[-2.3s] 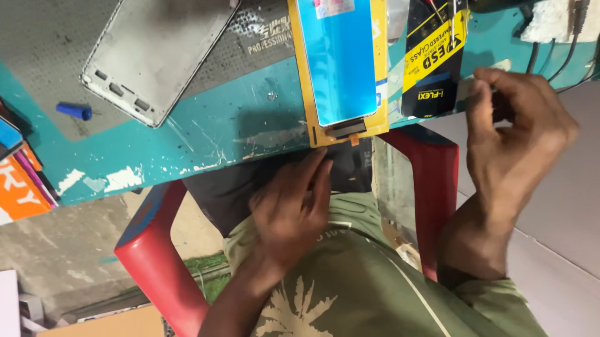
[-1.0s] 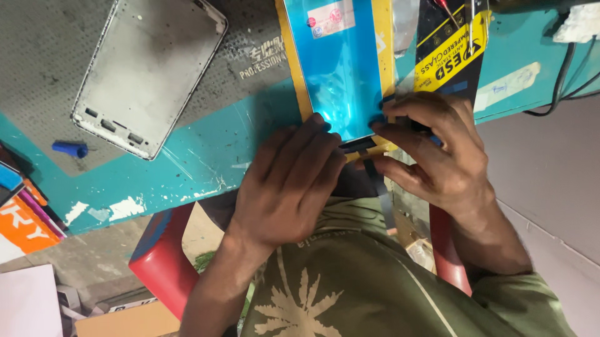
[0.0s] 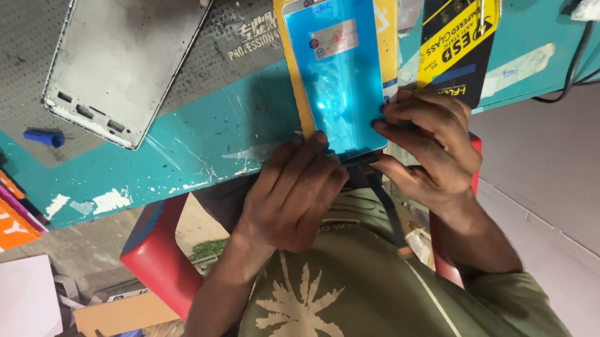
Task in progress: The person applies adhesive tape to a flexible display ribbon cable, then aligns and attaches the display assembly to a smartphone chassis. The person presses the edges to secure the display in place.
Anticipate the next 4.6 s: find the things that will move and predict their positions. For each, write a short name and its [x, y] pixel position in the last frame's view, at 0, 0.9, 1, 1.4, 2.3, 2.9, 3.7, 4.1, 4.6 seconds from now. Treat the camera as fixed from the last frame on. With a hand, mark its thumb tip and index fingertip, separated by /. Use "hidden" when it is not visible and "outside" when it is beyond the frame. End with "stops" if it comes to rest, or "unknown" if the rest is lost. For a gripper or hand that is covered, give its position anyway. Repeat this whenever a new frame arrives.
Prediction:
left hand: [336, 185]/[340, 168] [347, 165]/[338, 152] [347, 166]/[339, 151] [348, 157]/[336, 142] [347, 147]/[328, 112] [342, 157]/[328, 112] [335, 156]/[331, 122] [328, 158]/[327, 122] [323, 158]/[325, 126]
right hand: [360, 164]/[380, 124] [356, 156]/[377, 124] [361, 155]/[383, 128] [359, 149]/[380, 121] [360, 145]/[377, 106] [363, 140]/[382, 110] [355, 145]/[379, 110] [371, 135]/[382, 109] [363, 150]/[381, 114]

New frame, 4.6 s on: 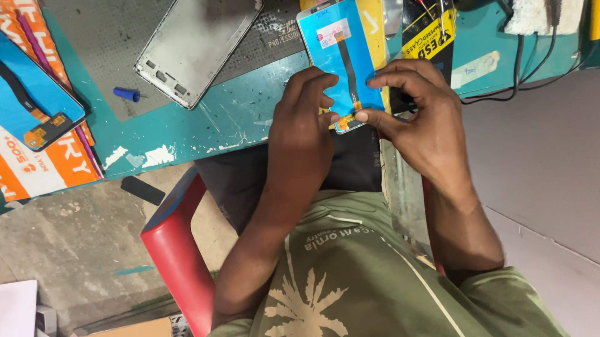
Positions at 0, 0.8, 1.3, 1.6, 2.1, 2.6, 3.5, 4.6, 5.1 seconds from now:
blue-backed phone display with ribbon cable: [340, 64] [343, 62] [343, 59] [341, 55] [343, 49] [344, 46] [343, 45] [354, 40] [354, 40]
left hand: [330, 118]/[335, 83] [350, 133]/[338, 80] [348, 127]/[339, 75] [347, 128]/[339, 74] [343, 122]/[341, 66] [336, 115]/[339, 58] [329, 115]/[340, 54] [319, 121]/[333, 109] [312, 148]/[315, 147]
right hand: [361, 117]/[374, 84] [347, 112]/[374, 78] [358, 116]/[374, 80] [361, 106]/[375, 77] [362, 103]/[377, 75] [367, 88]/[378, 74] [367, 95]/[381, 76] outside outside

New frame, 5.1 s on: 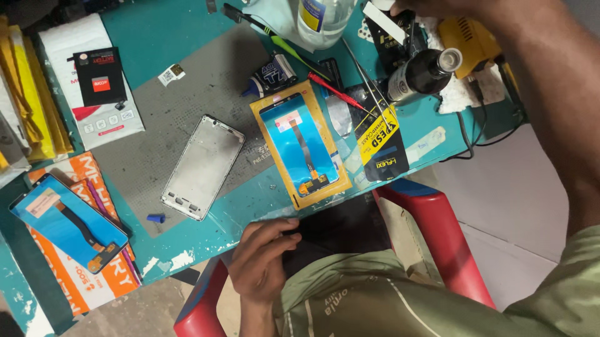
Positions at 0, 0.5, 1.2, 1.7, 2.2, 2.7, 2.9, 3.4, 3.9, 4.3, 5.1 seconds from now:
white tape roll: hidden hidden [325, 264] [326, 249] [339, 259] [365, 286] [365, 295] [342, 285] [354, 305] [355, 312] [358, 315]
left hand: [289, 234]/[290, 234] [284, 254]/[282, 261] [325, 278]/[311, 263] [323, 266]/[303, 244] [345, 284]/[320, 266] [374, 317]/[343, 291] [374, 324]/[342, 305] [306, 289]/[342, 279] [334, 321]/[331, 318] [342, 333]/[340, 336] outside/[345, 336]
right hand: [438, 4]/outside [524, 187]/[529, 170] [340, 274]/[333, 262] [337, 254]/[332, 247] [354, 278]/[340, 258] [371, 267]/[363, 276] [372, 283]/[362, 280] [360, 309]/[349, 287] [365, 309]/[356, 300] [372, 295]/[349, 304] [363, 333]/[359, 305]

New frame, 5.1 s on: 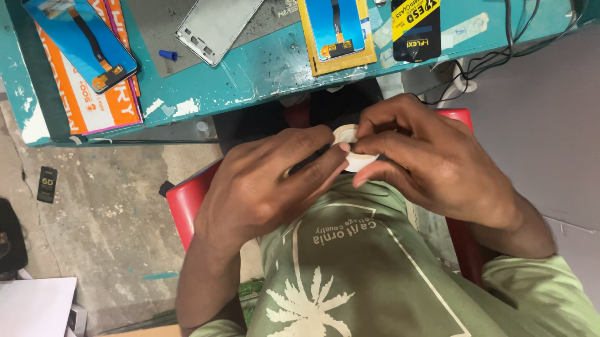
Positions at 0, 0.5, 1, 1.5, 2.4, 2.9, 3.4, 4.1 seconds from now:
white tape roll: [355, 148] [356, 147] [351, 148] [355, 141] [349, 143] [348, 157] [357, 157] [325, 185]
left hand: [336, 172]/[339, 149] [336, 172]/[341, 148] [337, 154]/[334, 141] [336, 164]/[341, 152] [294, 129]/[302, 127] [303, 117]/[310, 113] [287, 130]/[310, 106] [290, 170]/[294, 164]
right hand: [354, 182]/[358, 145] [353, 168]/[357, 146] [349, 173]/[355, 147] [348, 171]/[356, 145] [354, 163]/[356, 146] [349, 170]/[352, 161] [357, 163]/[361, 156] [347, 184]/[329, 180]

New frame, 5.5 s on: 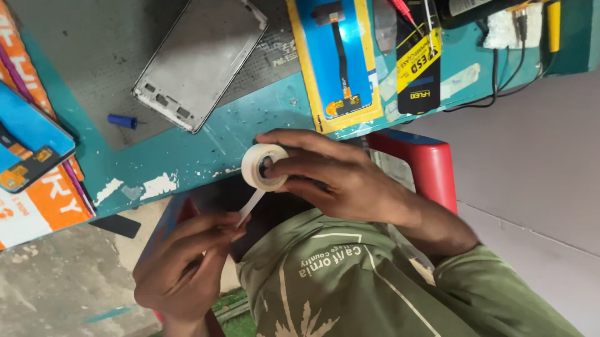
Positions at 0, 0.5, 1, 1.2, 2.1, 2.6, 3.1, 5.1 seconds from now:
white tape roll: [265, 168] [271, 164] [254, 143] [262, 146] [253, 139] [250, 133] [253, 129] [264, 116]
left hand: [230, 224]/[224, 224] [245, 224]/[244, 224] [244, 206]/[250, 213] [241, 202]/[248, 208] [247, 211]/[247, 200] [241, 210]/[238, 202] [282, 211]/[240, 156] [291, 181]/[256, 129]
right hand: [282, 189]/[271, 171] [279, 175]/[274, 162] [254, 141]/[256, 127] [257, 133]/[259, 108] [266, 117]/[242, 100] [267, 103]/[241, 100] [272, 103]/[243, 102] [332, 76]/[327, 71]

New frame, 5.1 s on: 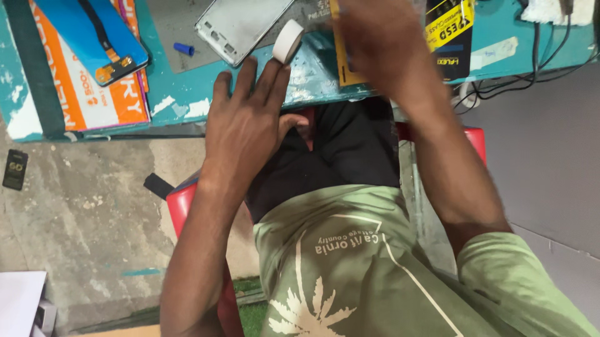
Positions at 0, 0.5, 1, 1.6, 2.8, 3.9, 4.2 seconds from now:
black and yellow tempered glass pack: [450, 26] [460, 26] [470, 26] [480, 25] [423, 56] stops
small razor blade: hidden hidden hidden [453, 49] [253, 99] [243, 98] [254, 99]
left hand: [305, 122]/[280, 69] [307, 122]/[294, 101] [400, 110]/[406, 67] [420, 73]/[445, 53] [259, 130]/[253, 113] stops
right hand: [346, 25]/[340, 17] [406, 53]/[421, 23] [412, 92]/[423, 62] [455, 76]/[477, 60] [256, 98]/[256, 90] [251, 98]/[256, 96] [259, 100]/[266, 100]

